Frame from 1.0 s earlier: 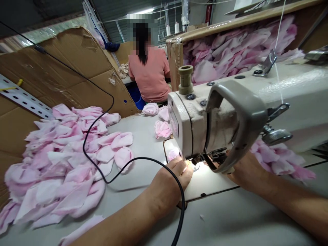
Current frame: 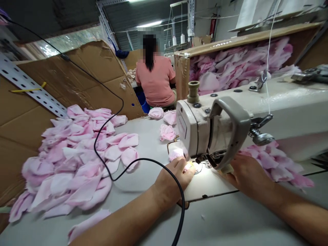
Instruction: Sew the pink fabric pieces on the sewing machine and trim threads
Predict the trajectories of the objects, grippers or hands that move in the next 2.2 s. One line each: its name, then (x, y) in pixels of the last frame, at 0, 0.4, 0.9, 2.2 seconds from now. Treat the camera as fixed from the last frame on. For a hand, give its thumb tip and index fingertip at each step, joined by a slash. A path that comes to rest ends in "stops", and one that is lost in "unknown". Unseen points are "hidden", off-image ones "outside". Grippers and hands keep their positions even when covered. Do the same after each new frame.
metal tweezers: hidden (215, 172) (216, 179) (220, 177)
sewn pink fabric piece: (177, 156) (176, 158) (179, 150) (187, 149)
ruffled round pink fabric piece: (168, 133) (168, 133) (167, 135) (157, 134)
left hand: (187, 196)/(193, 174) (192, 203)/(186, 178) (159, 148)/(168, 145) (183, 148)/(187, 150)
right hand: (222, 163)/(221, 170) (214, 177)/(216, 172) (217, 178)/(217, 178) (217, 178)/(218, 175)

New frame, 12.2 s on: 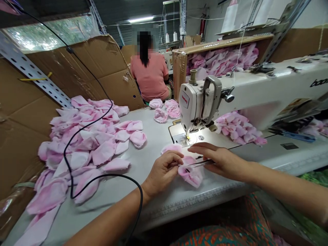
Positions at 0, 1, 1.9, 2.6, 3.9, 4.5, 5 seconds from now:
metal tweezers: (201, 162) (201, 178) (202, 165) (188, 171) (203, 158) (202, 166) (200, 167)
pink fabric piece with white strip: (190, 173) (185, 180) (192, 182) (181, 159) (187, 156) stops
left hand: (181, 166)/(183, 167) (185, 167)/(183, 166) (187, 175)/(183, 178) (183, 150)/(178, 151) (184, 158)/(190, 158) stops
right hand: (207, 162)/(190, 153) (194, 182)/(198, 181) (189, 176)/(203, 176) (194, 163)/(186, 162) (205, 150)/(198, 150) (202, 157)/(192, 155) (200, 161)/(189, 159)

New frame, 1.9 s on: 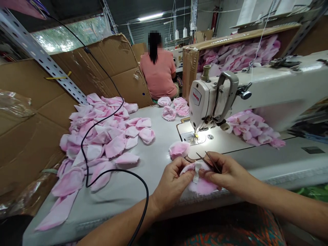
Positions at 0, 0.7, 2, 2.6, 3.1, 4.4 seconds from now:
metal tweezers: (211, 163) (195, 168) (212, 156) (210, 164) (209, 165) (206, 167)
oval pink fabric piece: (179, 150) (179, 150) (179, 150) (179, 150) (179, 150) (178, 139)
pink fabric piece with white strip: (200, 178) (188, 156) (195, 153) (196, 153) (195, 153) (192, 153)
left hand: (195, 171)/(191, 174) (191, 146)/(186, 148) (191, 155)/(198, 155) (193, 154)/(198, 156) (193, 155)/(198, 155) (172, 136)/(175, 136)
right hand: (198, 172)/(211, 174) (202, 160)/(193, 159) (214, 148)/(207, 147) (211, 155)/(200, 152) (209, 159)/(197, 156) (207, 160)/(197, 158)

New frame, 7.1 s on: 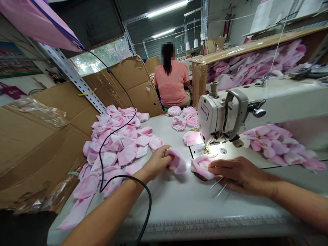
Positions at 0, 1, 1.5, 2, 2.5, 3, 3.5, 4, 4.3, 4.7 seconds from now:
metal tweezers: (220, 184) hidden hidden (217, 182) (211, 178) (214, 176) (210, 170) (212, 175) stops
oval pink fabric piece: (176, 161) outside (276, 205) (182, 149) (189, 146) (199, 152) (195, 149) (197, 152) stops
pink fabric piece with white strip: (202, 168) (203, 156) (203, 160) (202, 164) (197, 162) (203, 165) stops
left hand: (173, 157)/(177, 157) (302, 159)/(304, 163) (263, 215)/(297, 191) (184, 147)/(182, 147) (192, 149)/(191, 153) (200, 159)/(203, 162) (206, 160)/(206, 160) stops
right hand: (220, 178)/(208, 174) (213, 144)/(213, 135) unknown

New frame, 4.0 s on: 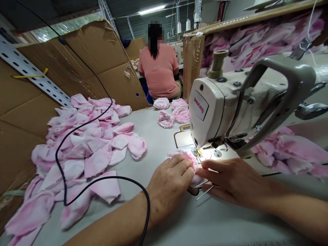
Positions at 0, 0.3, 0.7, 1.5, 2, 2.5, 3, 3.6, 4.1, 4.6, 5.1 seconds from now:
metal tweezers: (204, 190) (204, 190) (205, 191) (204, 189) (206, 193) (205, 194) (206, 192) (206, 159) stops
oval pink fabric piece: (186, 160) (187, 160) (187, 159) (187, 157) (187, 157) (187, 156) (186, 157) (186, 156) (185, 155) (186, 153) (186, 152)
left hand: (194, 175)/(196, 172) (195, 175)/(197, 171) (195, 175)/(197, 171) (198, 176)/(200, 170) (198, 175)/(200, 171) (197, 172)/(197, 171) (195, 175)/(200, 171) (197, 178)/(201, 171) (195, 176)/(201, 171) (191, 174)/(199, 172) (195, 172)/(203, 168)
right hand: (207, 185)/(198, 177) (206, 183)/(197, 174) (207, 184)/(197, 175) (206, 182)/(203, 178) (206, 183)/(203, 180) (205, 184)/(203, 180) (208, 186)/(202, 179) (216, 157)/(219, 160) (213, 155)/(215, 159) (214, 152)/(216, 156) (218, 155)/(220, 158)

